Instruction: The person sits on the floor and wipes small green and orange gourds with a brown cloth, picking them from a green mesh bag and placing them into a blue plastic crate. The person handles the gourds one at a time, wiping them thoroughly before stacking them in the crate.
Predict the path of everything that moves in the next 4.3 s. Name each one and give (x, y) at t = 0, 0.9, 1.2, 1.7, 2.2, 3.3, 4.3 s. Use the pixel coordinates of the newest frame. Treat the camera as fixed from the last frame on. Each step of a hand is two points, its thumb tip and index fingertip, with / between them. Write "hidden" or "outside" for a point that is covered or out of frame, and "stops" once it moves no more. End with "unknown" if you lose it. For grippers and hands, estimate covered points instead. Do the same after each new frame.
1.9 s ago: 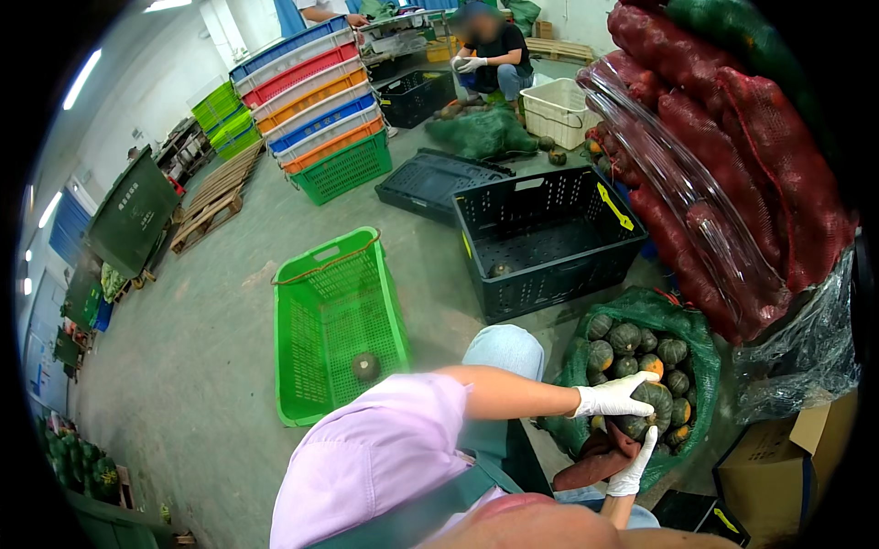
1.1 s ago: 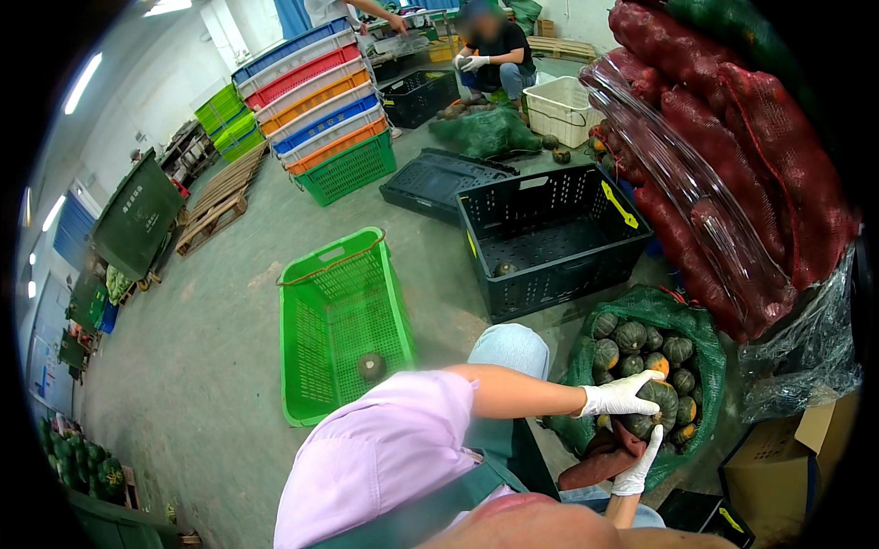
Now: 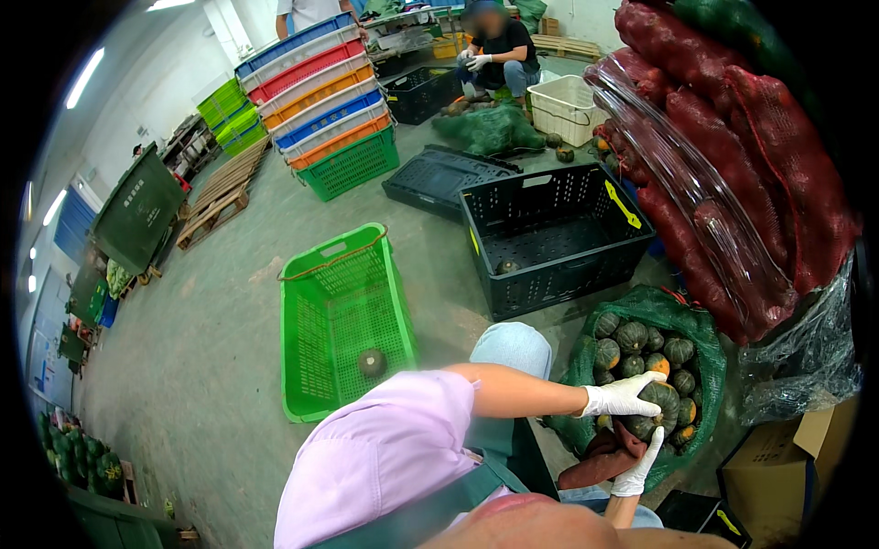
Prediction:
brown cloth: (604, 460) (704, 474) outside outside (732, 490) (657, 432) (637, 359)
empty black plastic crate: (556, 237) (556, 237) (556, 237) (556, 237) (548, 237) (498, 266) (498, 266)
dark green gourd: (655, 409) (756, 470) outside hidden hidden hidden hidden
small green gourd: (508, 266) (508, 266) (508, 266) (508, 266) (508, 266) (461, 328) (666, 304)
left hand: (655, 414)/(664, 376) (650, 374)/(663, 358) (612, 300)/(619, 293) (484, 290)/(478, 276) (502, 293)/(496, 284) (483, 335)/(465, 315) (530, 300)/(526, 288)
right hand: (663, 431)/(636, 414) (751, 498)/(747, 454) outside outside (767, 469)/(762, 454) (683, 404)/(675, 396) (688, 318)/(647, 325)

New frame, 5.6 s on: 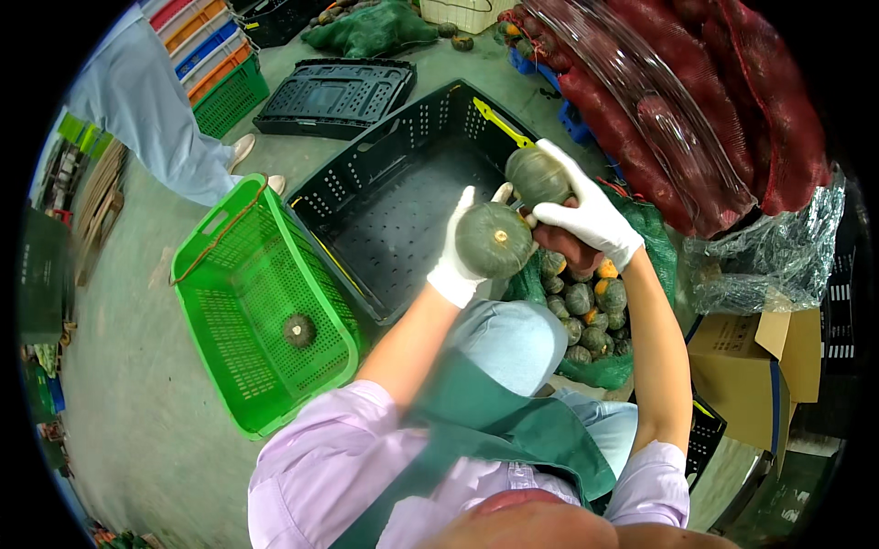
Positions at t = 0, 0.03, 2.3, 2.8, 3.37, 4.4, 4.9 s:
brown cloth: (566, 244) (565, 245) hidden hidden hidden (685, 544) (638, 521)
empty black plastic crate: (412, 192) (412, 192) hidden hidden outside (707, 509) (718, 486)
black plastic crate of gourds: (694, 432) (694, 432) (694, 432) (694, 432) (694, 432) (694, 432) (655, 467)
small green gourd: (537, 177) (528, 183) hidden hidden hidden (644, 221) (663, 273)
green ribbed gourd: (494, 240) (494, 243) (303, 174) (342, 145) (531, 142) (601, 236) (620, 288)
left hand: (462, 189)/(509, 184) (465, 190)/(515, 188) (233, 182)/(264, 149) (304, 138)/(355, 112) (558, 164)/(570, 138) (650, 231)/(656, 247) (673, 278)/(674, 305)

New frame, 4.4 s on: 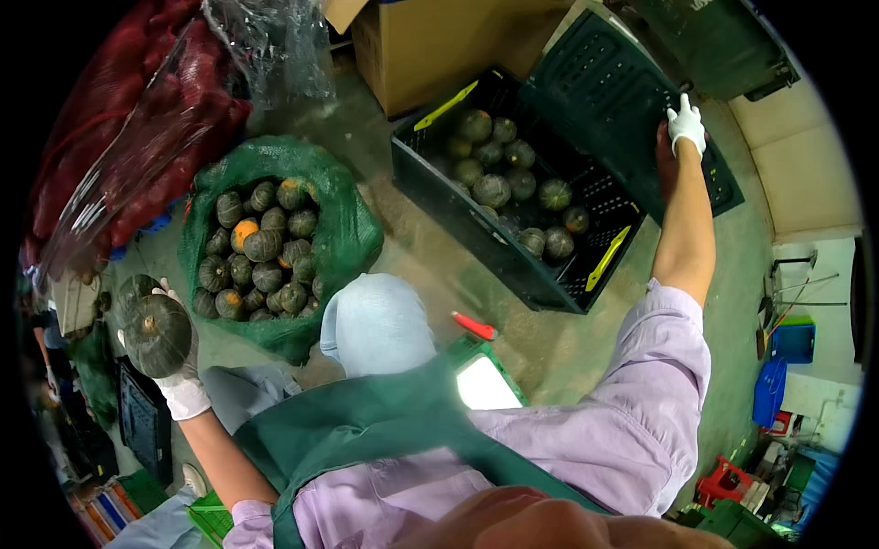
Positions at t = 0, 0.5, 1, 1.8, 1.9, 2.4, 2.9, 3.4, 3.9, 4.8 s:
brown cloth: (665, 158) (596, 217) (502, 188) (219, 344) (221, 339) (183, 364) (185, 378) (194, 379) (259, 252) (282, 259)
empty black plastic crate: (625, 110) (597, 88) stops
black plastic crate of gourds: (515, 192) (509, 190) (482, 218) (388, 195) stops
blue plastic crate: hidden hidden (144, 383) (144, 383) (144, 383) (144, 383) (144, 383) (142, 377) (137, 366) (139, 348)
small green gourd: (137, 296) (160, 291) (188, 283) (156, 346) (173, 391) (165, 394) (181, 393) (150, 373) stops
green ribbed gourd: (157, 335) (181, 332) (209, 340) (163, 305) (167, 305) (153, 339) (162, 360) (159, 387) stops
left hand: (125, 329)/(151, 285) (143, 312)/(191, 261) (148, 351)/(172, 298) (128, 418)/(131, 406) (146, 435)/(147, 430) (152, 413)/(134, 427) (163, 406)/(149, 418) (200, 412)/(181, 407) (178, 373)/(155, 364) (212, 255)/(232, 238)
right hand: (665, 110)/(673, 100) (596, 174)/(597, 171) (504, 129)/(492, 120) (161, 292)/(198, 337) (163, 283)/(195, 331) (143, 340)/(162, 358) (144, 353)/(150, 374) (164, 360)/(170, 364) (228, 204)/(232, 213) (270, 237)/(255, 220)

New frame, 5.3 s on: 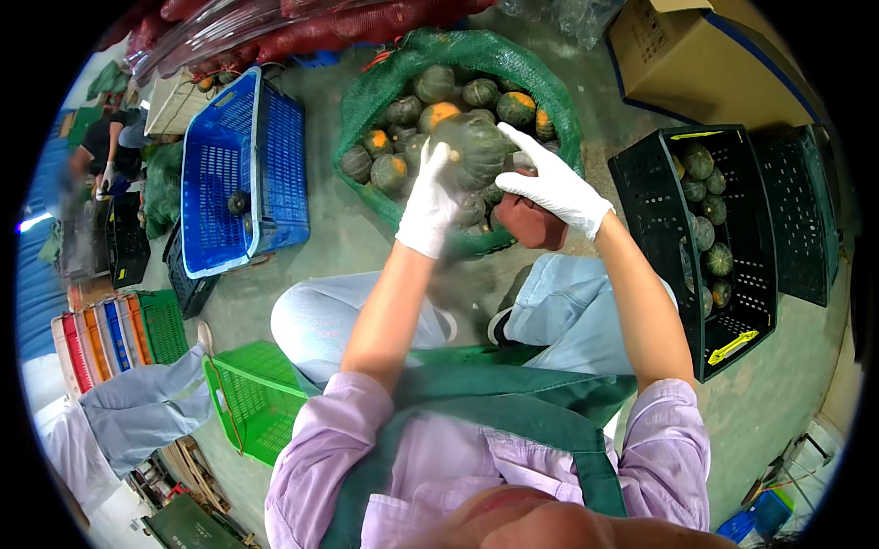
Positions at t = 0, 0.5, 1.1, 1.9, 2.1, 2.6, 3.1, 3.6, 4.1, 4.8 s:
brown cloth: (530, 220) (516, 222) (498, 178) (504, 181) (508, 231) (463, 210) (453, 206) (450, 230) (468, 220) (495, 164)
dark green ribbed gourd: (468, 151) (464, 157) (469, 170) (456, 175) (472, 197) (423, 166) (402, 185) (400, 204) (415, 200) (440, 186)
left hand: (444, 143)/(455, 127) (470, 165)/(437, 129) (490, 188)/(464, 154) (478, 193)/(452, 146) (470, 204)/(455, 149) (389, 155)/(415, 139) (368, 174)/(395, 155) (357, 176)/(388, 165) (374, 175)/(399, 163) (398, 165)/(432, 155)
right hand: (499, 182)/(503, 131) (492, 174)/(501, 130) (477, 149)/(480, 143) (477, 152)/(482, 135) (484, 135)/(471, 147) (462, 148)/(453, 133) (451, 155)/(441, 149) (426, 176)/(419, 162) (431, 186)/(430, 160) (488, 117)/(491, 92)

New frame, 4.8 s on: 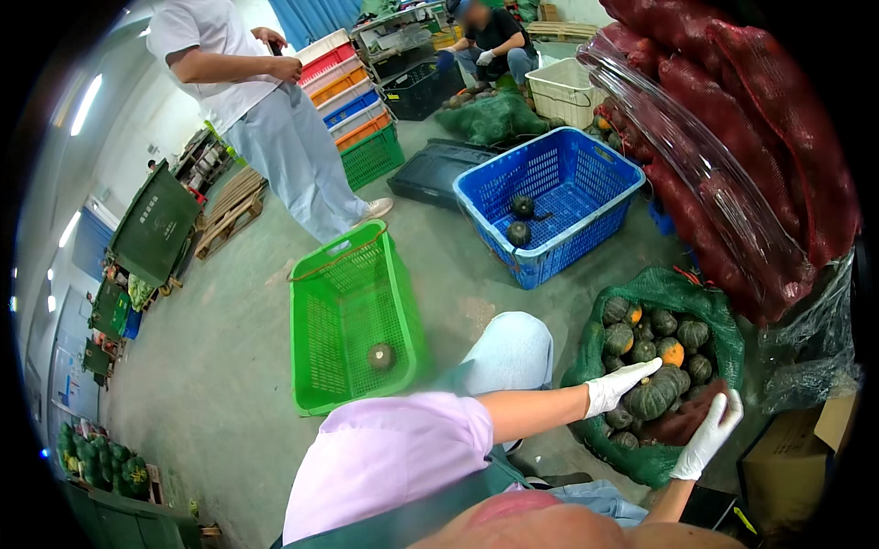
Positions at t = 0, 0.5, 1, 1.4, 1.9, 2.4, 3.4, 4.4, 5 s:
brown cloth: (683, 419) (636, 431) (678, 406) (666, 420) (672, 418) (705, 428) (683, 435) (641, 444) (642, 444)
dark green ribbed gourd: (651, 393) (673, 417) (656, 415) (647, 376) (622, 271) (524, 224) hidden hidden hidden
green gourd with orange patch: hidden hidden hidden hidden hidden hidden (664, 366) (647, 382) (652, 383)
left hand: (658, 359)/(665, 373) (680, 388)/(688, 391) (660, 395)/(663, 385) (652, 353)/(659, 354) (612, 248)/(615, 250) (544, 219)/(524, 205) (663, 336)/(672, 352) (652, 337)/(666, 354) (652, 340)/(666, 353)
right hand: (712, 397)/(723, 387) (696, 393)/(687, 384) (691, 391)/(687, 388) (696, 397)/(691, 394) (706, 398)/(699, 393) (745, 422)/(737, 416) (705, 412)/(701, 403) (658, 420)/(667, 390) (659, 417)/(677, 389)

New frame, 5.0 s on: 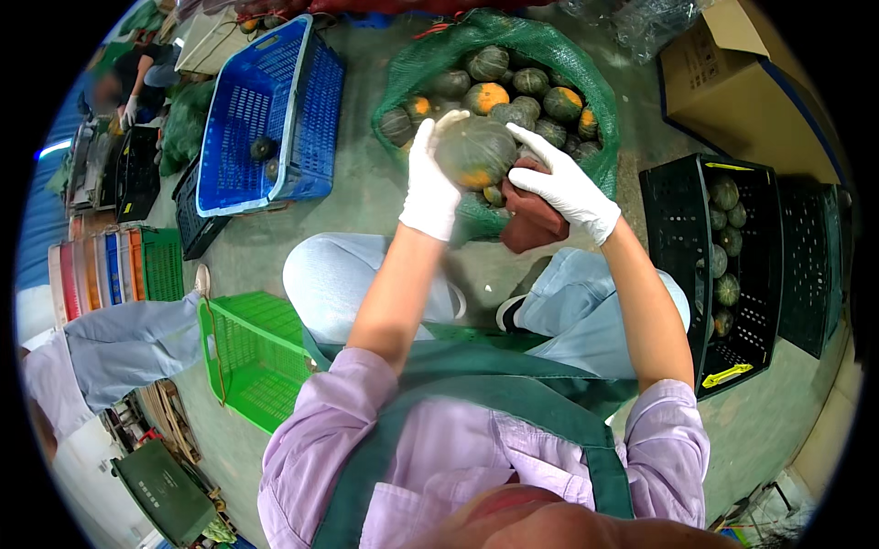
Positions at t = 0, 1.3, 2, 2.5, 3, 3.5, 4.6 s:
brown cloth: (533, 213) (674, 144) (567, 190) (683, 157) (657, 139) (614, 140) (555, 132)
dark green gourd: hidden (481, 163) (505, 133) (724, 142) hidden hidden hidden
small green gourd: hidden hidden hidden (493, 191) (506, 193) (505, 148) (535, 150)
left hand: (430, 120)/(461, 113) (504, 165)/(481, 133) (490, 110)/(524, 120) (477, 155)/(474, 161) (509, 186)/(490, 194) (494, 139)/(509, 143) (529, 152)/(520, 129)
right hand: (516, 175)/(510, 130) (701, 127)/(697, 108) (554, 148)/(552, 128) (713, 143)/(693, 135) (695, 118)/(677, 104) (641, 108)/(635, 105) (555, 116)/(549, 112)

